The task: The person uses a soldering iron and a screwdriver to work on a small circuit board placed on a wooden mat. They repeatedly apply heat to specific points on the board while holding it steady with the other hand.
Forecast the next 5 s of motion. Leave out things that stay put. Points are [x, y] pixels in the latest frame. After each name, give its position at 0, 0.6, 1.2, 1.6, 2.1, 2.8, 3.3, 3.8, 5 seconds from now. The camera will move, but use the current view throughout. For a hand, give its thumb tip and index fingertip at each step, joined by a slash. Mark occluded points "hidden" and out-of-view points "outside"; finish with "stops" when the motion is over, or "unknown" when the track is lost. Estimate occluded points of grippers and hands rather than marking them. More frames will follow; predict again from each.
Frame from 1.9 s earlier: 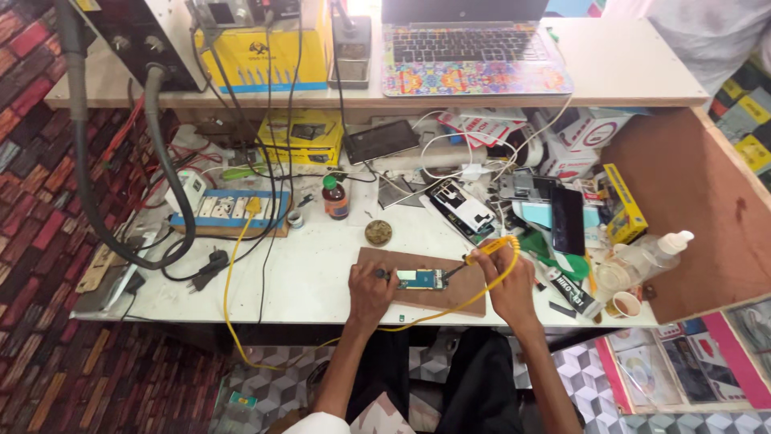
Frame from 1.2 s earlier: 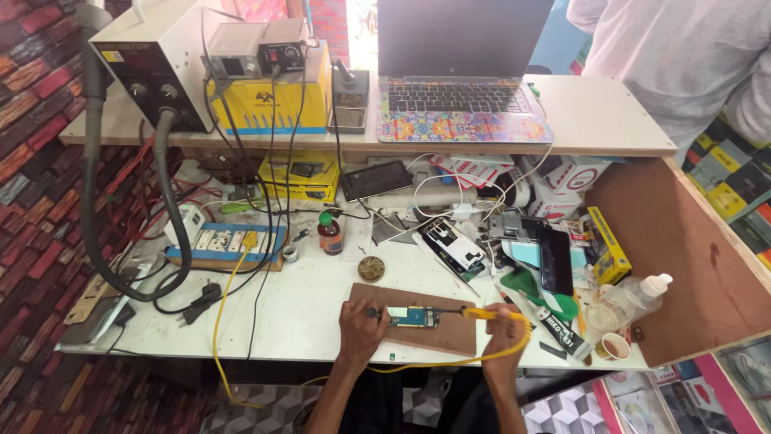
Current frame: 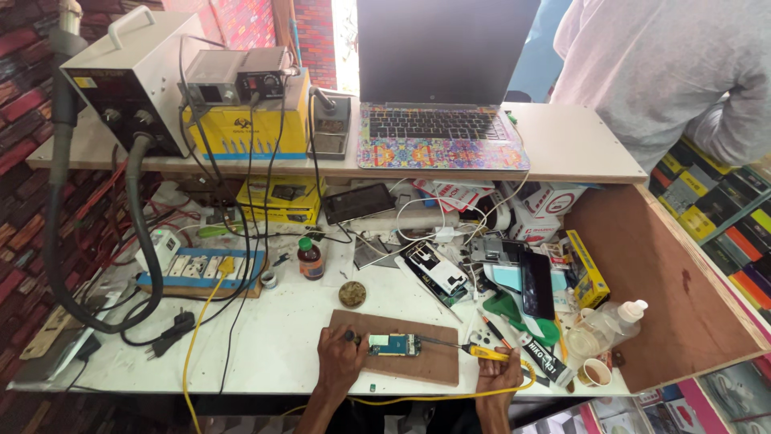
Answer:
yellow soldering iron: [477, 351] [472, 355] [474, 355] [474, 353] [477, 353] [487, 348] [481, 340] stops
right hand: [520, 350]/[501, 353] [508, 346]/[495, 354] [515, 343]/[497, 350] [511, 344]/[496, 353] [512, 344]/[500, 353] [525, 344]/[511, 351] [515, 336]/[504, 342] [515, 319]/[500, 332] [504, 329]/[492, 329]

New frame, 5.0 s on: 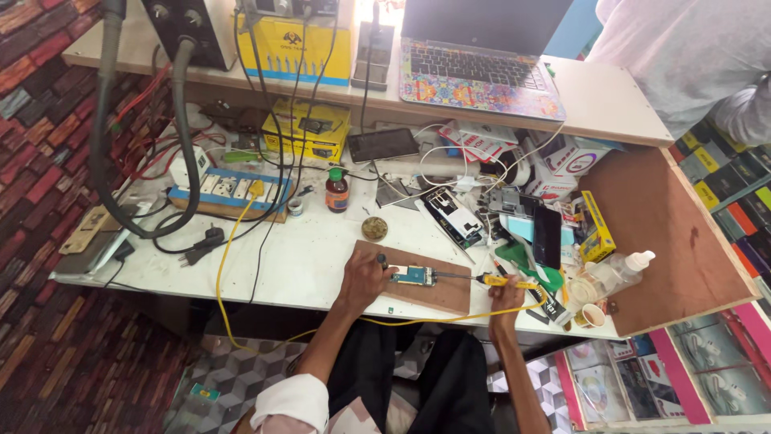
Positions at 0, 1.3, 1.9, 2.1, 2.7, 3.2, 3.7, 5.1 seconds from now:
yellow soldering iron: [492, 280] [494, 283] [495, 290] [488, 291] [488, 295] [487, 296] [495, 288] [494, 293]
black and green screwdriver: [384, 262] [381, 265] [389, 271] [383, 268] [383, 264] [378, 264] [385, 278] [381, 264]
left hand: [396, 269]/[380, 263] [393, 268]/[382, 266] [398, 277]/[394, 274] [391, 278]/[391, 277] [389, 276]/[390, 272] [388, 266]/[379, 272] [402, 282]/[387, 280] [394, 272]/[385, 279]
right hand: [517, 275]/[505, 275] [522, 288]/[509, 285] [521, 289]/[513, 287] [517, 291]/[508, 291] [510, 295]/[510, 295] [514, 290]/[506, 296] [524, 291]/[513, 288] [523, 292]/[509, 293]

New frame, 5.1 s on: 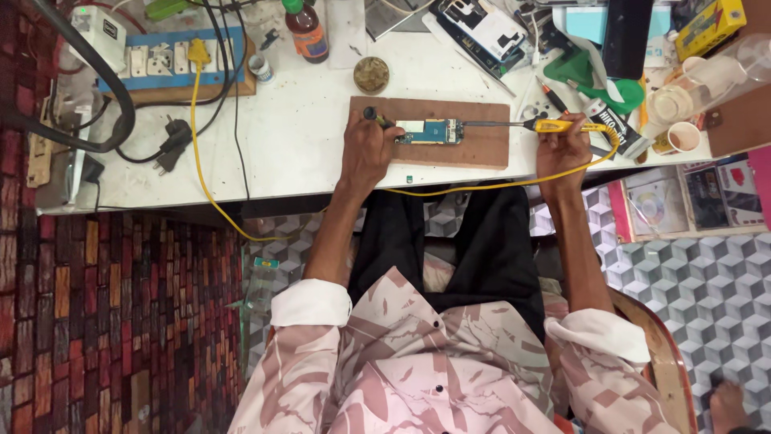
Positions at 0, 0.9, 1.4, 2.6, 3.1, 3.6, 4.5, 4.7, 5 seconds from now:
yellow soldering iron: [543, 125] [533, 114] [537, 87] [452, 44] [444, 50] [430, 61] [423, 63] [422, 64] [429, 62]
black and green screwdriver: [379, 119] [385, 123] [384, 122] [353, 110] [350, 119] [347, 116] [346, 119] [339, 126] [341, 129]
small blue circuit board: [429, 131] [426, 131] [424, 128] [416, 127] stops
left hand: [398, 127]/[389, 139] [401, 128]/[388, 129] [398, 131]/[388, 128] [368, 124]/[366, 115] [369, 127]/[371, 125] [367, 125]/[368, 122] [366, 121]/[369, 125] [359, 121]/[363, 127] [361, 119]/[362, 128]
right hand: [588, 119]/[566, 122] [573, 99]/[564, 103] [584, 65]/[575, 73] [485, 33]/[471, 38] [469, 39]/[461, 43] [450, 54]/[444, 51] [438, 61]/[431, 58] [438, 62]/[433, 57] [445, 63]/[441, 57]

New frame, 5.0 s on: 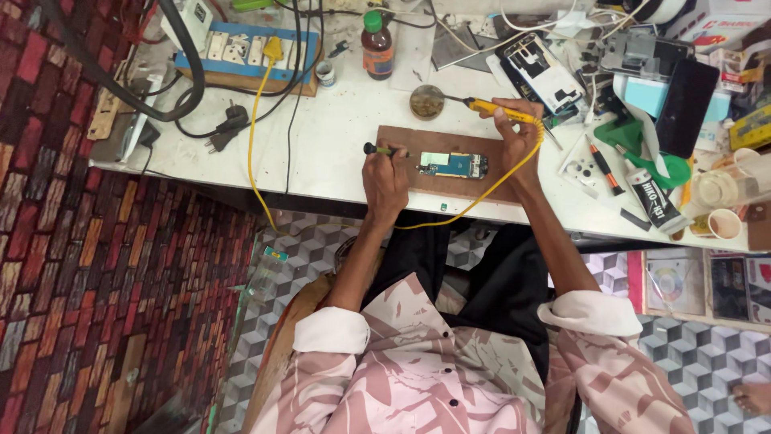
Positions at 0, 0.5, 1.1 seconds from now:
yellow soldering iron: [481, 106] [475, 104] [575, 166]
black and green screwdriver: [382, 151] [381, 148] [379, 133]
right hand: [496, 111]/[493, 103] [492, 107]/[489, 100] [622, 174]/[601, 165]

